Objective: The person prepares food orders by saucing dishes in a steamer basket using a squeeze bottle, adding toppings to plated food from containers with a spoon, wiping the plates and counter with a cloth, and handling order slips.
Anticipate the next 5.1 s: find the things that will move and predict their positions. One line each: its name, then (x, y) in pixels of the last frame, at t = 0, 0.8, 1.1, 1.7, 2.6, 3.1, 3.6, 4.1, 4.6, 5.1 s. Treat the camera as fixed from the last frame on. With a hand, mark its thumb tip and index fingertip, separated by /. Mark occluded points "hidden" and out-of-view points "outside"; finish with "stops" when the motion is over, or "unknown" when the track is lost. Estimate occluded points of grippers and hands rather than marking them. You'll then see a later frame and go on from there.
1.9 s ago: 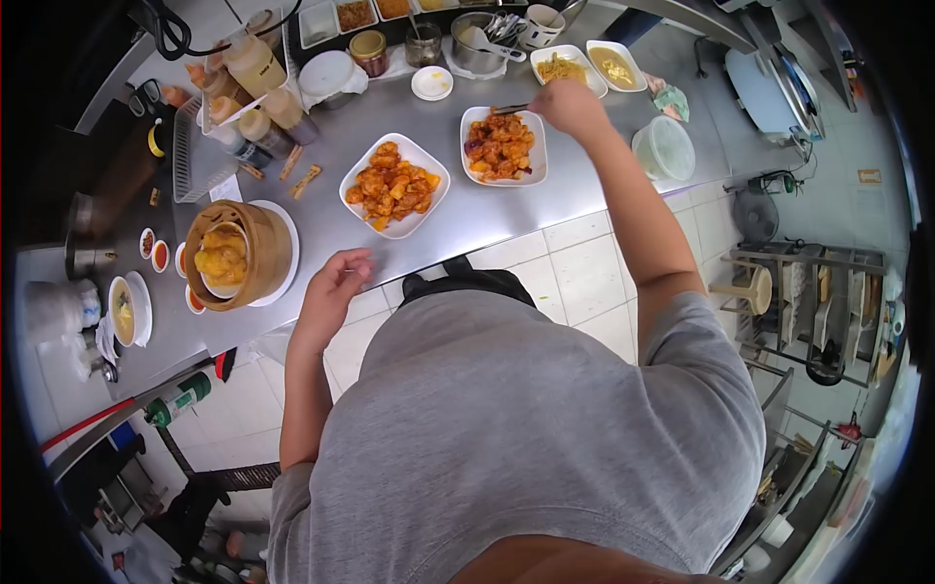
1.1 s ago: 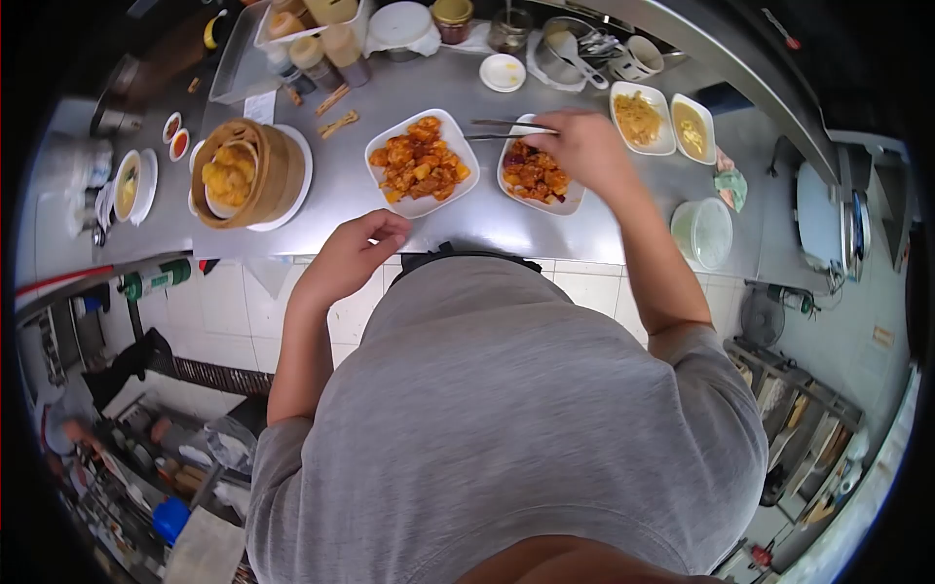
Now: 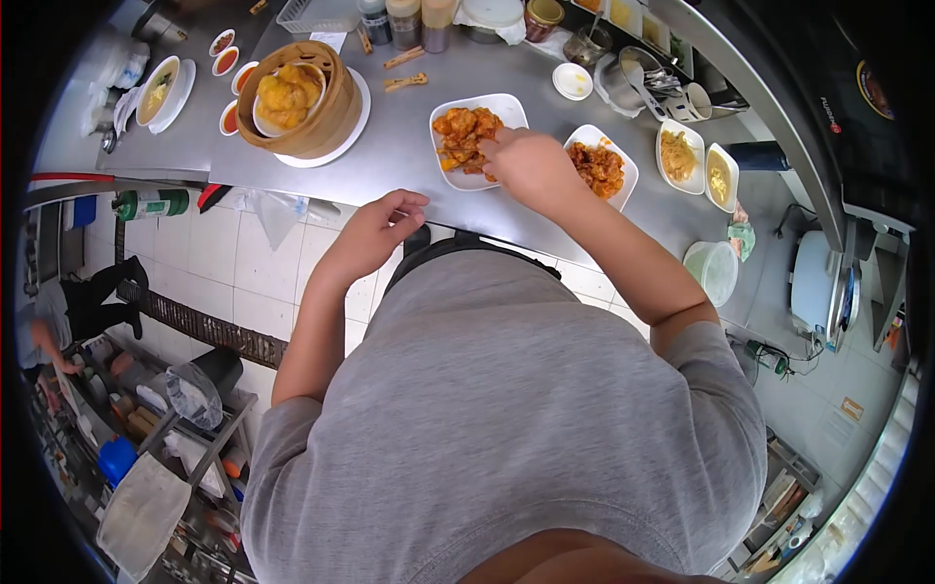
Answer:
metal tongs: (486, 143) (454, 130) (464, 147) (661, 75) hidden hidden hidden hidden hidden hidden
squeeze bottle of dark sauce: (437, 22) (437, 22) (437, 22) (437, 22) (437, 22) (437, 22) (437, 22) (437, 22) (446, 16) (378, 53)
left hand: (421, 218)/(425, 206) (418, 218)/(421, 207) (408, 223)/(411, 212) (411, 222)/(413, 210) (428, 240)/(426, 232) (435, 233)/(432, 225) (443, 217)/(442, 207) (254, 175)/(247, 167) (240, 97)/(243, 86) (248, 85)/(261, 73)
right hand: (491, 169)/(496, 156) (479, 138)/(489, 139) (489, 151)/(498, 147) (670, 67)/(681, 61) (692, 36)/(694, 39) (697, 37)/(694, 32) (716, 43)/(716, 37) (624, 1)/outside (426, 14)/(457, 6) (348, 67)/(323, 39)

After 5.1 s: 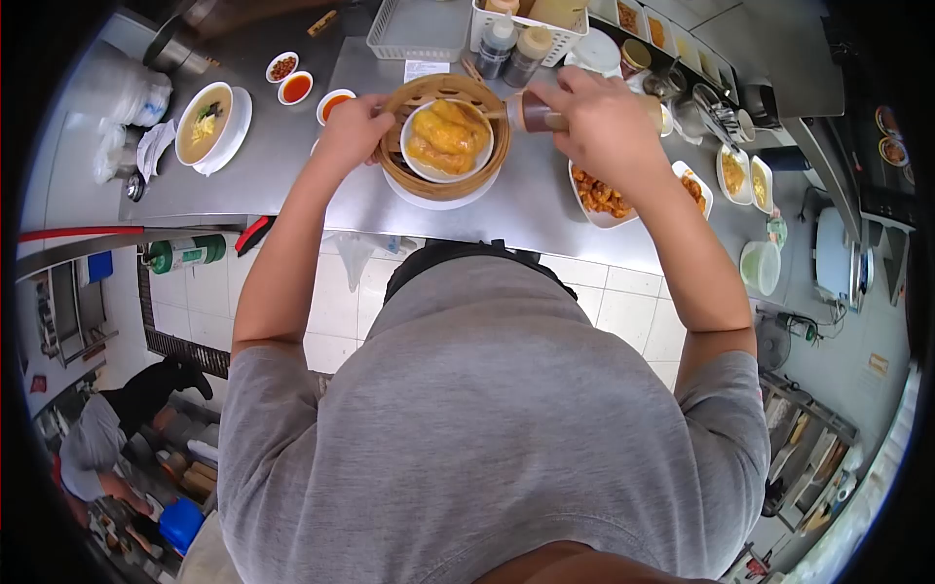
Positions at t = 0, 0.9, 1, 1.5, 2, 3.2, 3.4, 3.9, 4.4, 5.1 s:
squeeze bottle of dark sauce: (577, 112) (558, 113) (542, 129) (600, 86) stops
bamboo steamer basket with glossy yellow rolls: (444, 134) (350, 79) (350, 82) (438, 132) (446, 131) (436, 134) (440, 154) (381, 244) (176, 281) (140, 231)
bamboo steamer basket with pale yellow rolls: (451, 160) (451, 160) (451, 160) (451, 160) (451, 160) hidden hidden hidden (207, 262) (165, 223)
round white plate: (443, 164) (443, 164) (443, 164) (443, 164) (443, 164) (444, 159) (448, 173) (397, 249) (214, 263) (168, 227)
wooden clothespins: (529, 121) (529, 121) (529, 121) (529, 121) (529, 104) (511, 111) (506, 114) (434, 173) (220, 192) (177, 171)
left hand: (388, 117)/(390, 104) (280, 78)/(288, 70) (283, 83)/(290, 76) (379, 125)/(380, 115) (388, 124)/(382, 122) (412, 190)/(399, 181) (417, 217)/(405, 204) (345, 266)/(358, 246) (172, 301)/(184, 266) (143, 252)/(152, 233)
right hand: (571, 129)/(542, 92) (546, 128)/(519, 98) (532, 144)/(505, 113) (597, 93)/(622, 74) (527, 102)/(525, 97) (503, 161)/(502, 165) (498, 171)/(501, 174) (451, 229)/(455, 230) (260, 214)/(257, 209) (224, 129)/(222, 137)

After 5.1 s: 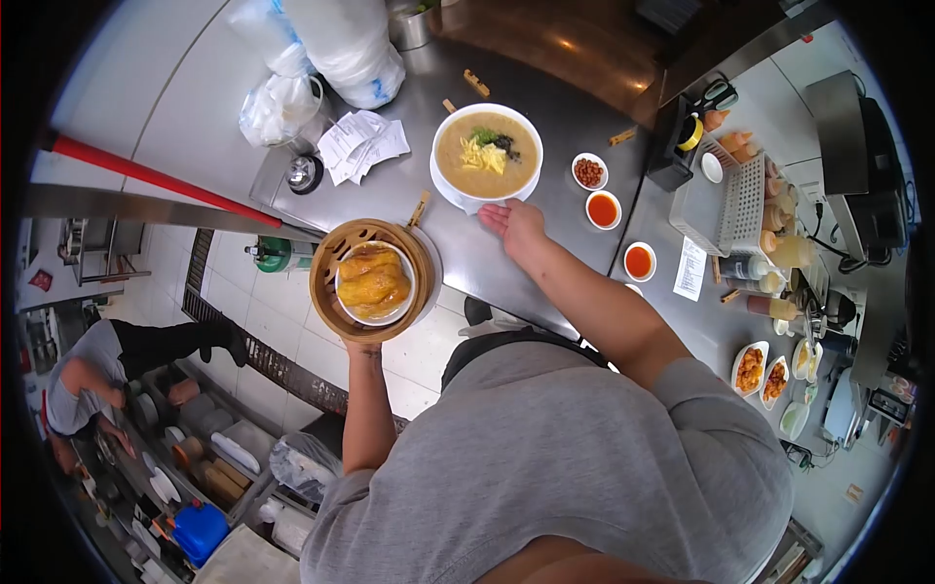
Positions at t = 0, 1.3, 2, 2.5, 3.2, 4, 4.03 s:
white square bowl of sweet and sour meat with pineapple: (749, 368) (749, 368) (749, 368) (749, 368) (748, 369) (698, 368) (699, 369)
bamboo steamer basket with glossy yellow rolls: (370, 280) (461, 139) stops
bamboo steamer basket with pale yellow rolls: (405, 280) (472, 167) stops
round white plate: (394, 280) (474, 173) stops
white bowl of congee with underplate: (486, 155) (491, 63) stops
green cloth: (812, 394) (812, 394) (812, 394) (824, 406) (841, 425) (760, 360) (759, 361)
left hand: (338, 294)/(354, 271) (534, 264)/(514, 288) (734, 361)/(731, 354) (709, 367)/(705, 362) (742, 356)/(737, 350) (689, 348)/(685, 343) (690, 348)/(686, 344)
right hand: (509, 199)/(496, 203) (732, 305)/(729, 295) (804, 406)/(804, 403) (814, 386)/(814, 386) (839, 439)/(845, 433) (744, 358)/(747, 351) (740, 355)/(743, 348)

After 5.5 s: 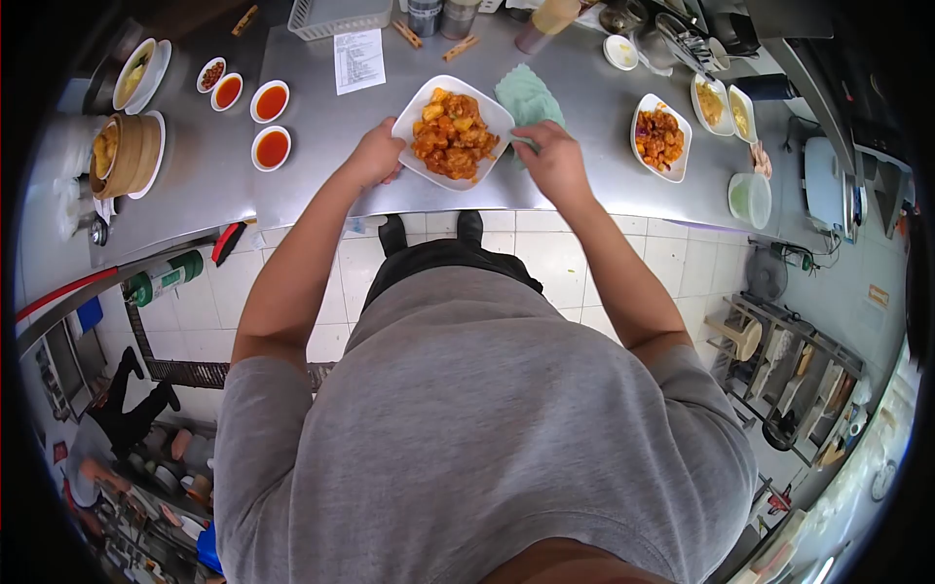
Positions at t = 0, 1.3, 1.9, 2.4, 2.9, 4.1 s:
white square bowl of sweet and sour meat with pineapple: (453, 133) (467, 122) (476, 114) stops
green cloth: (529, 102) (505, 168) (544, 157) (517, 182) (635, 213) (703, 132)
left hand: (402, 145)/(405, 133) (437, 158)/(435, 144) (471, 164)/(473, 166) (479, 164)/(482, 167) (508, 173)/(515, 188) (648, 105)/(649, 101)
right hand: (523, 148)/(523, 136) (475, 187)/(468, 187) (543, 138)/(559, 135) (520, 163)/(531, 159) (652, 214)/(652, 208) (666, 127)/(666, 119)

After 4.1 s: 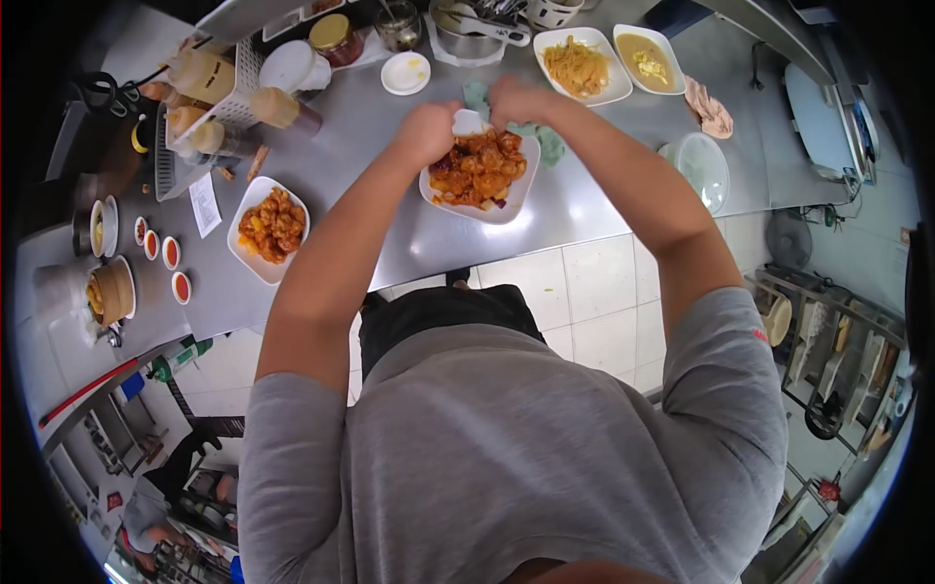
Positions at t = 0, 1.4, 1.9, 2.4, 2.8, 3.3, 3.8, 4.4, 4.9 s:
white square bowl of stir-fried meat with dark chilies: (479, 168) (462, 168) (460, 170) (455, 171) (455, 171) (449, 172) stops
green cloth: (523, 124) (541, 139) (536, 128) (534, 166) (531, 179) (533, 193) (525, 197) (503, 139) (531, 219)
left hand: (448, 123)/(454, 114) (430, 123)/(435, 111) (429, 125)/(433, 114) (405, 144)/(409, 127) (405, 141)/(410, 127) (398, 148)/(404, 135) (401, 145)/(402, 133) (406, 144)/(407, 137) (399, 146)/(386, 127)
right hand: (500, 133)/(503, 120) (540, 146)/(546, 142) (513, 187)/(514, 182) (539, 153)/(543, 148) (512, 140)/(507, 129) (516, 168)/(513, 160) (504, 204)/(499, 204) (510, 142)/(506, 129) (545, 211)/(545, 198)

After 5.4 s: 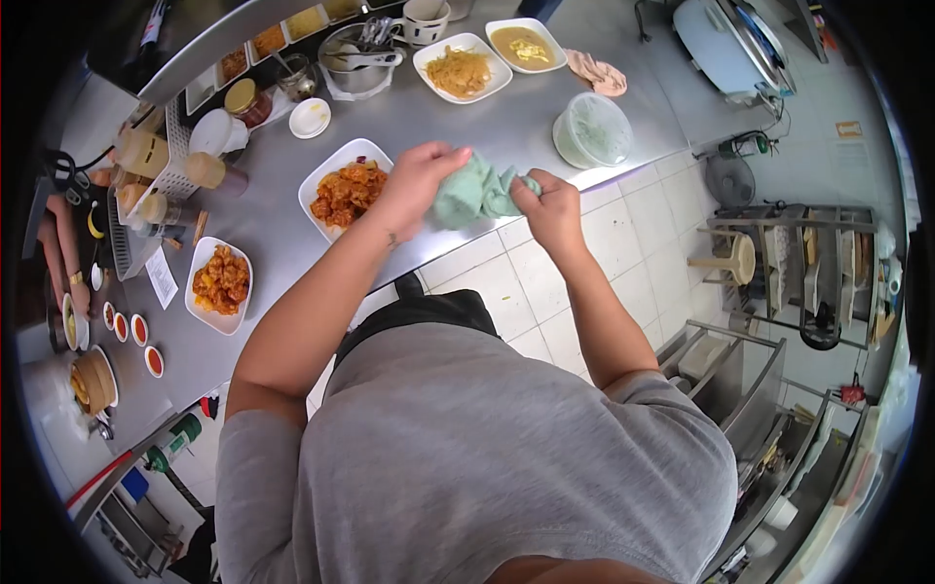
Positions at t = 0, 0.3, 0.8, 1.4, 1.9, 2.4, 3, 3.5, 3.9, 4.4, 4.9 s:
white square bowl of stir-fried meat with dark chilies: (348, 191) (348, 191) (352, 196) (349, 196) (346, 204) (347, 204) (346, 202) (336, 168) (290, 176) (258, 214) (261, 211)
green cloth: (476, 193) (512, 188) (454, 180) (457, 181) (442, 165) (426, 157) (436, 159) (391, 141) (368, 183) (391, 164) (391, 164)
left hand: (466, 152)/(469, 164) (490, 178)/(500, 176) (310, 185)/(316, 180) (303, 192)/(305, 188) (313, 178)/(315, 165) (314, 178)/(315, 171) (301, 206)/(303, 196) (319, 216)/(324, 213) (296, 222)/(299, 220) (273, 255)/(268, 241) (272, 250)/(267, 236)
right hand: (512, 183)/(525, 196) (520, 178)/(523, 171) (402, 179)/(403, 168) (425, 166)/(420, 169) (400, 145)/(402, 134) (378, 157)/(378, 147) (429, 146)/(423, 145) (380, 119)/(375, 119) (356, 191)/(355, 162) (284, 6)/outside (293, 28)/(294, 23)

